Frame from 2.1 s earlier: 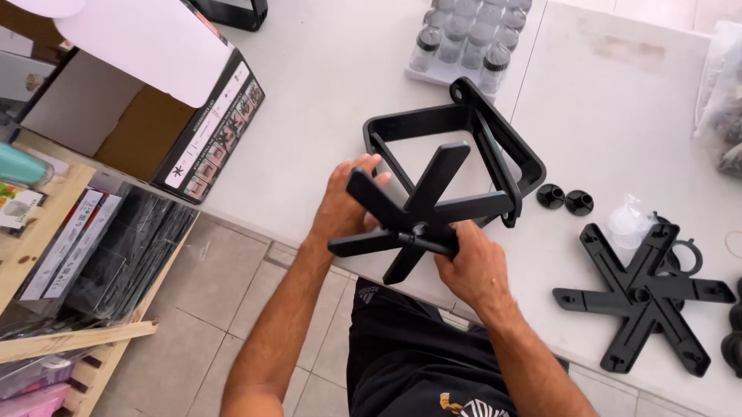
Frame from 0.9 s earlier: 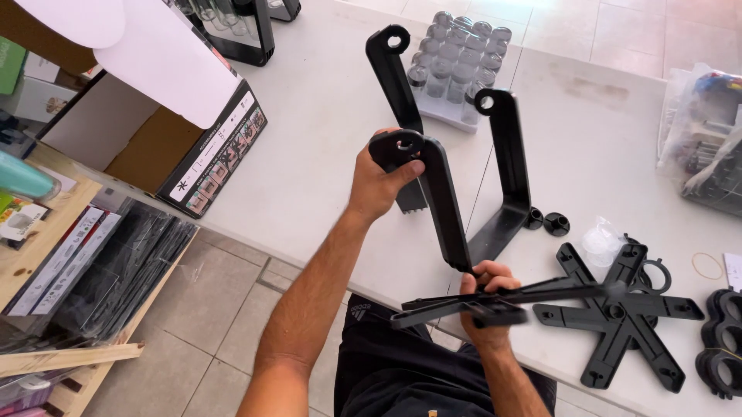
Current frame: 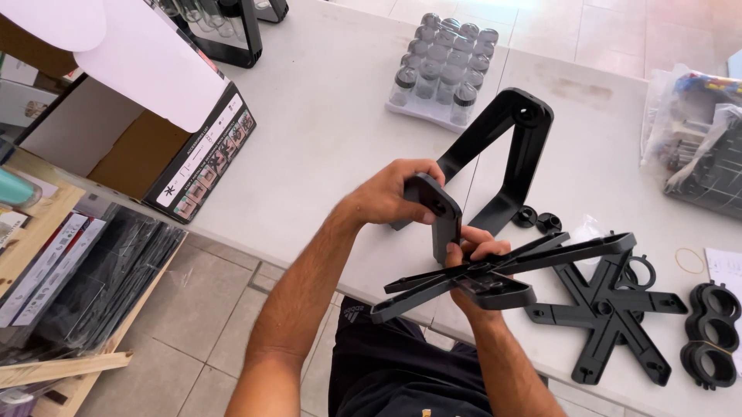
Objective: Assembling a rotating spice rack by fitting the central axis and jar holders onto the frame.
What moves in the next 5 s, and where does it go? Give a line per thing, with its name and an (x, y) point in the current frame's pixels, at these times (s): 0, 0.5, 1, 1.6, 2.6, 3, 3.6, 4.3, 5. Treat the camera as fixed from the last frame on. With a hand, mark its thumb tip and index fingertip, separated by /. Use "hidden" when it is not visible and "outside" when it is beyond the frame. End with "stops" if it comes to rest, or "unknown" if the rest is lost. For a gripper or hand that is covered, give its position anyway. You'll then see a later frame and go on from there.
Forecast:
black U-shaped bracket frame: (475, 185) (473, 179) (472, 183) (472, 182) (429, 194) (460, 203) (435, 200) (445, 204) (471, 205)
black six-armed star wheel: (485, 276) (478, 274) (487, 282) (479, 276) (612, 217) (602, 232) (489, 240) (534, 205) (406, 193)
black axle rod: hidden hidden hidden hidden (626, 247) (633, 260) (555, 294) (526, 277) (406, 258)
left hand: (435, 226)/(439, 196) (427, 206)/(434, 188) (425, 204)/(435, 182) (424, 192)/(427, 172) (352, 168)/(361, 161) (384, 168)/(393, 164) (389, 177)/(399, 171) (392, 177)/(401, 171) (397, 175)/(421, 153)
right hand: (449, 244)/(474, 259) (438, 241)/(464, 251) (444, 245)/(471, 257) (439, 244)/(466, 254) (608, 259)/(628, 258) (619, 272)/(634, 262) (493, 280)/(516, 249) (506, 257)/(504, 258) (414, 246)/(423, 246)

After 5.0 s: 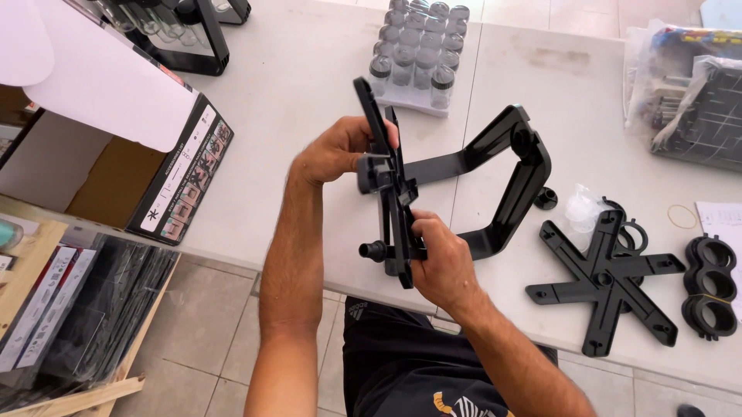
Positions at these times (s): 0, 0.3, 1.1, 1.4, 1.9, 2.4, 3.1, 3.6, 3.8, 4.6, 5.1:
black U-shaped bracket frame: (458, 191) (456, 191) (456, 204) (455, 203) (458, 204) (458, 205) (458, 241) (472, 241) (433, 240) (449, 228) (452, 237)
black six-armed star wheel: (392, 185) (392, 180) (396, 177) (395, 179) (397, 177) (399, 177) (401, 182) (430, 172) (467, 153) (477, 79) (446, 110)
black axle rod: (400, 251) (416, 252) (510, 174) (490, 158) (486, 157) (485, 155) (500, 158) (511, 170) (453, 155) (474, 75) (442, 108)
left hand: (380, 169)/(401, 143) (375, 165)/(395, 142) (367, 164)/(391, 148) (365, 165)/(390, 148) (369, 165)/(393, 147) (380, 167)/(398, 144) (387, 168)/(405, 145) (384, 173)/(409, 103) (383, 167)/(410, 104) (380, 171)/(399, 121) (384, 169)/(406, 95)
right hand: (406, 238)/(416, 237) (420, 236)/(430, 229) (492, 191)/(484, 167) (486, 179)/(468, 156) (470, 179)/(455, 159) (457, 176)/(473, 164) (416, 194)/(414, 177) (431, 196)/(445, 176) (475, 179)/(454, 144) (454, 105)/(441, 99) (450, 118)/(450, 130)

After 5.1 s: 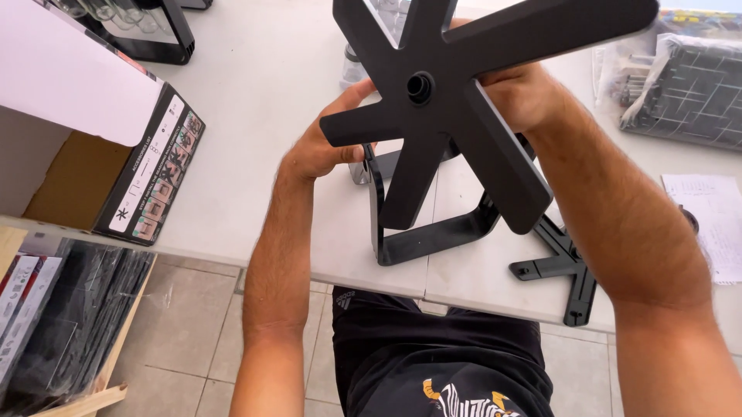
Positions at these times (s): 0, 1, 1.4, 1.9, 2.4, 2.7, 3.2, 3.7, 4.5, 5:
black U-shaped bracket frame: (435, 220) (383, 229) (396, 213) (419, 225) (420, 220) (422, 217) (428, 221) (425, 224) (423, 213) (440, 216)
black six-armed star wheel: (424, 89) (434, 212) (404, 150) (342, 170) (350, 159) (353, 152) (354, 151) (349, 146) (353, 139) (373, 146)
black axle rod: (420, 87) (510, 147) (498, 129) (437, 156) (427, 159) (431, 156) (438, 148) (436, 129) (429, 113) (449, 124)
left hand: (364, 154)/(382, 78) (329, 156)/(355, 93) (325, 160)/(350, 98) (326, 170)/(338, 87) (328, 160)/(321, 91) (333, 144)/(331, 140) (352, 195)/(333, 142) (338, 190)/(327, 138) (361, 195)/(334, 154) (381, 205)/(348, 157)
right hand: (428, 98)/(429, 109) (474, 239)/(438, 208) (443, 168)/(409, 147) (356, 181)/(358, 169) (364, 170)/(366, 164) (380, 156)/(366, 155) (382, 157)/(379, 147) (368, 153)/(376, 146) (368, 148)/(385, 141) (385, 157)/(389, 139)

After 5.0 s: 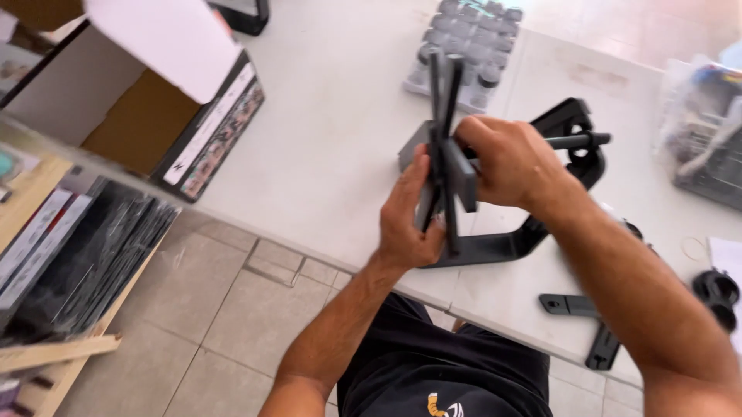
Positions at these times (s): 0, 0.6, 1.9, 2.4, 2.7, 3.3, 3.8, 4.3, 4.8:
black U-shaped bracket frame: (504, 232) (507, 247) (524, 207) (524, 205) (524, 202) (524, 203) (521, 204) (523, 206) (527, 211)
black six-armed star wheel: (446, 151) (438, 135) (454, 133) (453, 132) (453, 132) (451, 130) (455, 129) (457, 128) (462, 125)
black axle rod: (527, 144) (531, 153) (535, 160) (535, 161) (534, 160) (531, 156) (532, 153) (534, 153) (536, 158)
left hand: (443, 210)/(424, 156) (452, 165)/(434, 143) (450, 148)/(443, 135) (451, 145)/(440, 132) (450, 145)/(440, 132) (447, 141)/(438, 129) (449, 141)/(442, 129) (453, 140)/(444, 127) (458, 137)/(449, 126)
right hand: (452, 163)/(462, 146) (449, 158)/(453, 148) (566, 214)/(560, 210) (626, 221)/(657, 163) (564, 209)/(577, 167) (595, 169)/(589, 180) (587, 175)/(598, 176) (603, 167)/(597, 169) (604, 186)/(593, 194)

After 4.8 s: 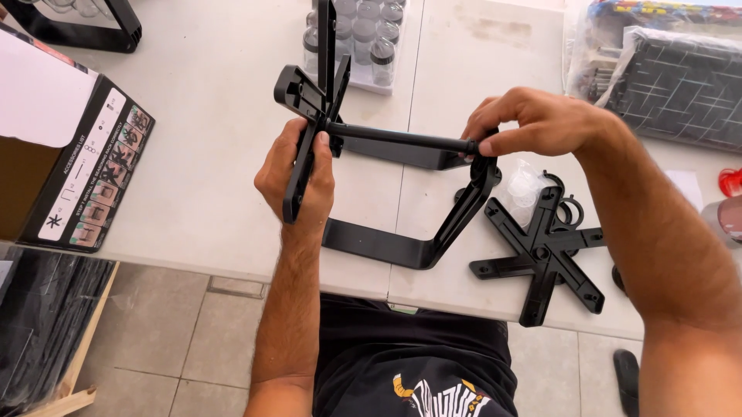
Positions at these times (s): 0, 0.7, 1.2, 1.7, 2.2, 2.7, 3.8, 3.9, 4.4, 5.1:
black U-shaped bracket frame: (408, 195) (406, 194) (408, 191) (407, 195) (406, 194) (407, 195) (403, 189) (401, 189) (407, 192) (401, 214)
black six-armed star wheel: (318, 119) (325, 117) (323, 116) (323, 117) (324, 116) (325, 115) (327, 113) (324, 114) (328, 117) (338, 119)
black axle rod: (403, 138) (404, 134) (407, 127) (407, 133) (406, 134) (406, 135) (400, 136) (398, 136) (404, 138) (366, 140)
round black end cap: (466, 199) (466, 199) (466, 199) (466, 199) (466, 199) (466, 199) (466, 199) (466, 199) (447, 186) (407, 158)
left hand: (317, 133)/(304, 123) (320, 131)/(307, 118) (317, 130)/(306, 117) (317, 130)/(307, 119) (319, 129)/(309, 119) (318, 129)/(310, 117) (323, 131)/(311, 117) (322, 132)/(309, 117) (334, 131)/(314, 116) (356, 163)/(316, 127)
right hand: (479, 152)/(473, 162) (496, 153)/(484, 129) (502, 186)/(482, 119) (463, 207)/(497, 134) (466, 208)/(494, 149) (469, 200)/(484, 160) (478, 208)/(470, 105) (532, 134)/(521, 89) (482, 192)/(489, 183) (403, 170)/(415, 137)

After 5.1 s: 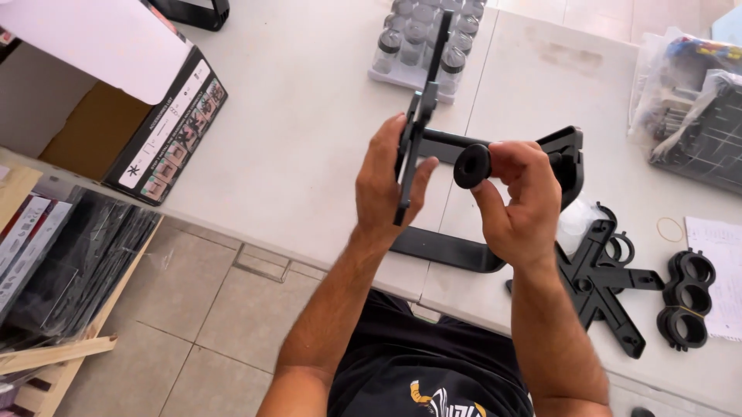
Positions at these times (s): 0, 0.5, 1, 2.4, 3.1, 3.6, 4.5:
black U-shaped bracket frame: (470, 214) (447, 213) stops
black six-armed star wheel: (422, 116) (414, 120) (414, 120) (428, 125) (437, 129) (441, 127) (445, 124)
black axle rod: (446, 139) (464, 145) (464, 145) (453, 145) (473, 142) (486, 139) (493, 135)
round black end cap: (472, 166) (438, 256) (355, 125) (397, 139) (403, 139) (407, 139) (416, 136)
left hand: (435, 159)/(404, 119) (423, 318)/(433, 268) (362, 140)/(344, 109) (408, 159)/(395, 121) (414, 162)/(407, 119) (414, 161)/(408, 119) (422, 158)/(414, 116)
right hand: (477, 173)/(498, 143) (438, 275)/(466, 268) (441, 152)/(451, 125) (455, 142)/(451, 136) (452, 141)/(451, 136) (453, 137)/(467, 137) (457, 137)/(462, 135)

